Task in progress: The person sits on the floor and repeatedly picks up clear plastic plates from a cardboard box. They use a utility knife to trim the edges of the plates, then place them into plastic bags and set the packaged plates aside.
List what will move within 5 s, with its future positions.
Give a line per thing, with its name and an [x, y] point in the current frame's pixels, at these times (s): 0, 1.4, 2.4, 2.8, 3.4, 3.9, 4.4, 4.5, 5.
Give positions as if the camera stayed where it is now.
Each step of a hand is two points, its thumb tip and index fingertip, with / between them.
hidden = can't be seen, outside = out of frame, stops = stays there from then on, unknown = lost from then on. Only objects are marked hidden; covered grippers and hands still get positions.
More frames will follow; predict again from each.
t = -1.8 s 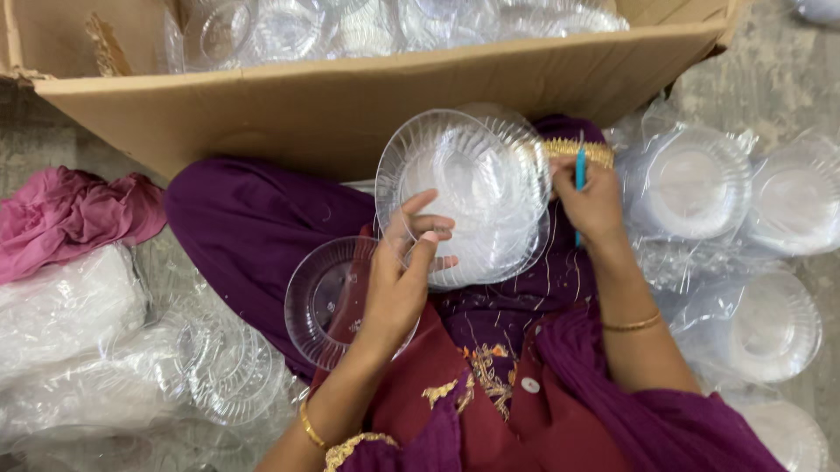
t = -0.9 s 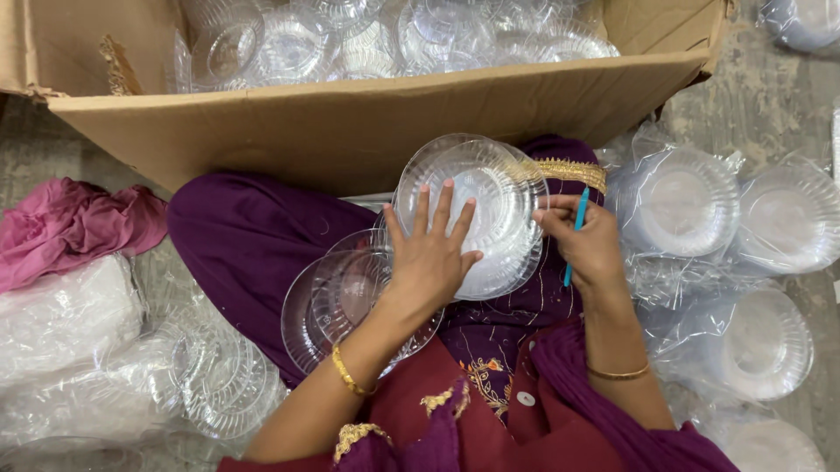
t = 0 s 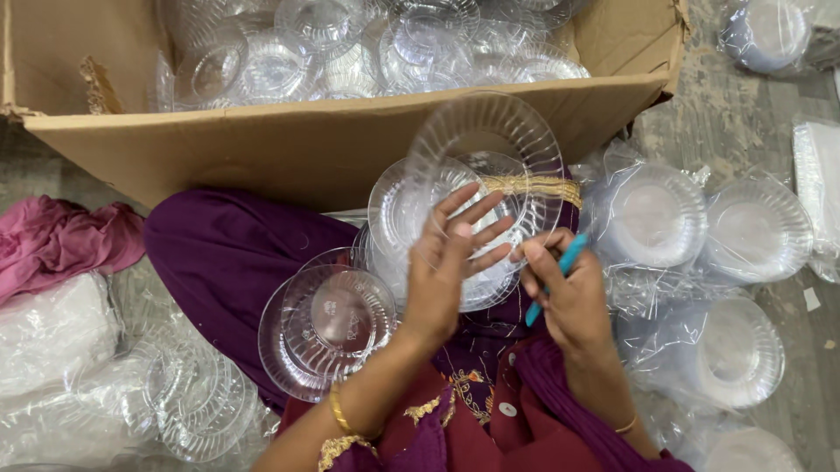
blue utility knife: [559, 273] [568, 248] [548, 239] [550, 241] [528, 248] [535, 242] [574, 247] [560, 252] [562, 246]
clear plastic plate: [486, 170] [488, 182] [476, 171] [478, 171] [469, 166] [481, 162] [487, 213] [487, 213] hidden
clear plastic plate: [331, 328] [331, 328] [331, 328] [331, 328] [331, 328] [331, 328] [340, 330] [330, 325] [458, 226]
left hand: [475, 223]/[477, 183] [470, 227]/[476, 190] [471, 213]/[466, 175] [476, 211]/[468, 173] [471, 204]/[461, 169] [478, 198]/[465, 162] [323, 280]/[312, 257] [299, 267]/[298, 252] [372, 230]/[384, 195]
right hand: [534, 246]/[530, 249] [544, 275]/[556, 243] [521, 257]/[532, 230] [501, 262]/[539, 224] [502, 244]/[518, 237] [519, 250]/[522, 253] [556, 241]/[563, 259] [538, 244]/[546, 258] [519, 219]/[515, 212]

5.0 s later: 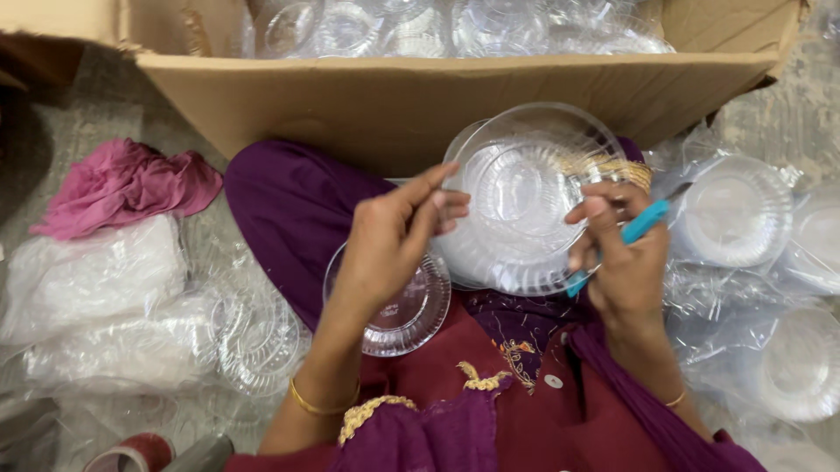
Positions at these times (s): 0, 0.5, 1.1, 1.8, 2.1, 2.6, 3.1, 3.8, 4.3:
blue utility knife: [633, 232] [669, 226] [564, 252] [596, 267] [620, 287] [593, 291] [587, 287] [604, 327] [597, 324]
clear plastic plate: [538, 197] [554, 174] stops
clear plastic plate: [388, 296] [389, 303] [456, 282] [515, 193] [495, 329] [524, 375] [536, 383] [521, 396] [510, 392]
left hand: [442, 196]/[455, 162] [347, 258]/[341, 241] [410, 213]/[419, 197] [427, 202]/[429, 154] [460, 214]/[493, 192] [551, 271]/[551, 292] [574, 286]/[570, 305] [555, 294]/[547, 321] [535, 291]/[534, 307]
right hand: [590, 200]/[584, 193] [630, 206]/[660, 191] [521, 242]/[511, 241] [555, 247]/[550, 255] [629, 286]/[599, 260] [657, 404]/[583, 316] [665, 390]/[569, 308] [647, 420]/[602, 348] [646, 442]/[584, 332]

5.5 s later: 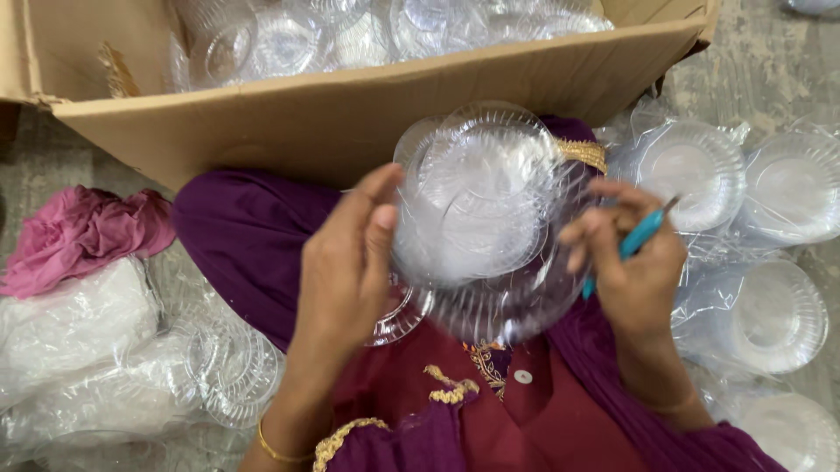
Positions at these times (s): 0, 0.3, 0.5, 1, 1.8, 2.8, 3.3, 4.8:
blue utility knife: [633, 241] [614, 176] [574, 177] [568, 254] [604, 263] [586, 297] [591, 319] [569, 23]
clear plastic plate: [492, 243] [477, 170] [477, 170] [477, 170] [477, 170] [477, 170] [477, 170] hidden
clear plastic plate: [369, 304] [370, 309] [357, 277] [466, 286] [535, 200] [496, 396] [495, 402] [474, 181]
left hand: [390, 215]/[388, 181] [333, 257]/[322, 244] [294, 258]/[296, 253] [403, 231]/[405, 202] [444, 257]/[420, 203] [524, 295]/[536, 300] [529, 310]/[541, 314] [331, 40]/[324, 19]
right hand: [592, 217]/[596, 192] [584, 161]/[589, 150] [547, 164]/[550, 151] [526, 233]/[509, 241] [588, 219]/[569, 216] [658, 423]/[592, 318] [652, 436]/[593, 335] [549, 24]/[565, 23]

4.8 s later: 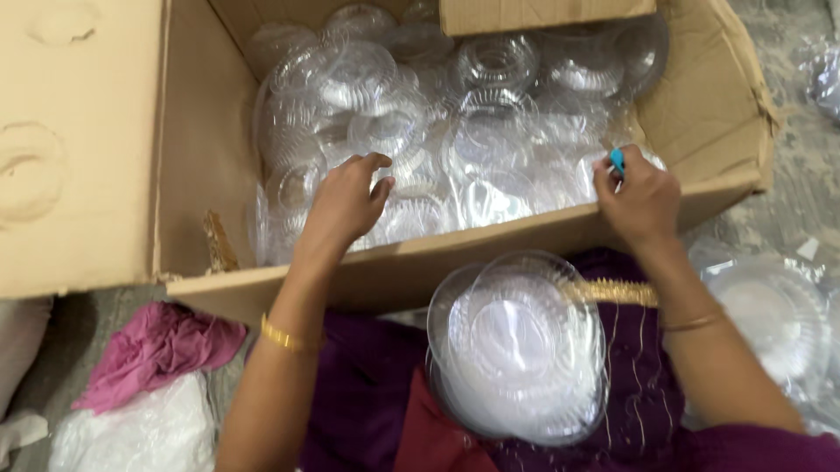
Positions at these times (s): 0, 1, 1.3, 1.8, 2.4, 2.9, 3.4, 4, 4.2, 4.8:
blue utility knife: [616, 163] [594, 165] [631, 281] [721, 363] [739, 401] [722, 419] [715, 390] [666, 335] [627, 344] [592, 383]
clear plastic plate: hidden [449, 102] [504, 306] [585, 331] [595, 364] [571, 375] [576, 344] [530, 316] stops
clear plastic plate: hidden [448, 102] [504, 312] [412, 398] [391, 423] outside outside outside [396, 453] [494, 459]
clear plastic plate: hidden [448, 102] [504, 311] [412, 399] [391, 424] [397, 452] stops
clear plastic plate: hidden [448, 102] [504, 311] [412, 399] [391, 425] [397, 452] stops
clear plastic plate: hidden [448, 105] [504, 312] [411, 396] [389, 423] [387, 450] stops
left hand: [391, 183]/[386, 164] [387, 104]/[378, 105] [445, 281]/[434, 275] [356, 346]/[361, 331] [356, 361]/[336, 335] [472, 395]/[460, 338] [392, 379]/[393, 358] [294, 358]/[291, 355] [341, 358]/[318, 337] [435, 377]/[428, 322]
right hand: [596, 163]/[611, 162] [572, 164]/[591, 169] [592, 261]/[586, 251] [698, 312]/[657, 296] [722, 347]/[675, 326] [702, 365]/[650, 342] [685, 338]/[653, 327] [625, 324]/[634, 312] [591, 336]/[598, 320] [547, 361]/[535, 348]

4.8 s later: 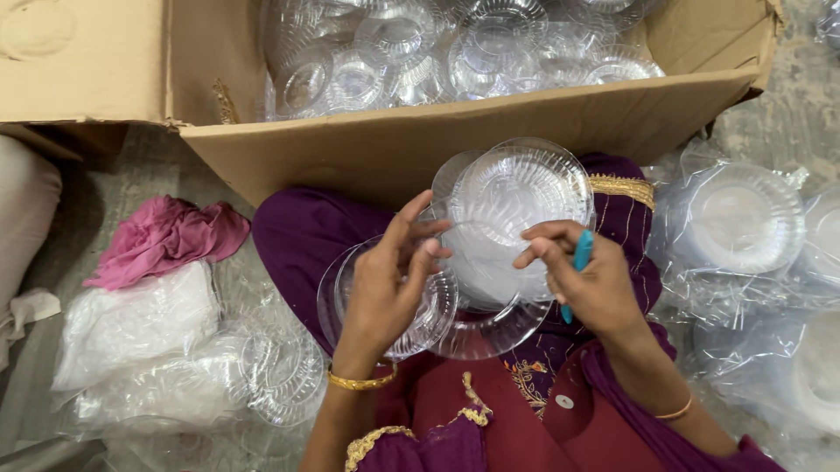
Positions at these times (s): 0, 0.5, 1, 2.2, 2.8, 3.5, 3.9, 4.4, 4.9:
blue utility knife: [577, 265] [662, 248] [646, 235] [674, 251] [703, 241] [675, 249] [722, 249] [721, 232] [598, 259]
clear plastic plate: [483, 288] [567, 184] [525, 197] [525, 197] [525, 197] hidden hidden hidden hidden
clear plastic plate: [391, 295] [391, 295] [384, 307] [595, 213] [632, 179] [530, 194] stops
clear plastic plate: [391, 295] [391, 295] [384, 309] [504, 250] [392, 214] [558, 212] [603, 192] [634, 149] hidden
clear plastic plate: [383, 299] [383, 299] [380, 311] [474, 317] [382, 291] [448, 296] [427, 268] [435, 255] [475, 264]
left hand: [432, 242]/[428, 193] [480, 269]/[477, 220] [342, 257]/[338, 244] [439, 256]/[448, 226] [330, 249]/[327, 216] [401, 246]/[413, 221] [364, 224]/[373, 192] [366, 218]/[372, 181] [408, 223]/[415, 186]
right hand: [537, 244]/[527, 238] [634, 209]/[628, 204] [605, 223]/[613, 210] [656, 209]/[639, 205] [703, 193]/[679, 188] [635, 210]/[616, 207] [686, 203]/[666, 199] [684, 182]/[666, 194] [564, 239]/[544, 233]

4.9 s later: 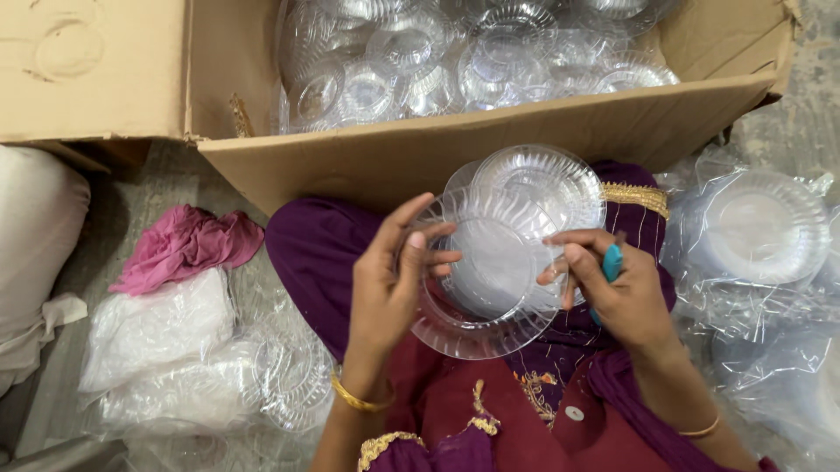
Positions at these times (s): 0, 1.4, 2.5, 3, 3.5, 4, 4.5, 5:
blue utility knife: [609, 269] [631, 107] [626, 107] [626, 108] [621, 107] [626, 106] stops
clear plastic plate: [483, 273] [554, 220] stops
clear plastic bag: hidden hidden hidden [328, 93] [394, 56] [304, 180] hidden hidden
left hand: [416, 233]/[423, 196] [383, 59]/[384, 58] [441, 157]/[442, 146] [315, 30]/[316, 34] [323, 21]/[314, 18] [267, 143]/[277, 145] [339, 123]/[345, 128] [361, 166]/[371, 154]
right hand: [573, 248]/[553, 241] [601, 94]/[613, 92] [596, 93]/[605, 91] [593, 98]/[604, 92] [593, 93]/[602, 89] [592, 90]/[602, 90] [590, 95]/[602, 92] [593, 97]/[607, 94]

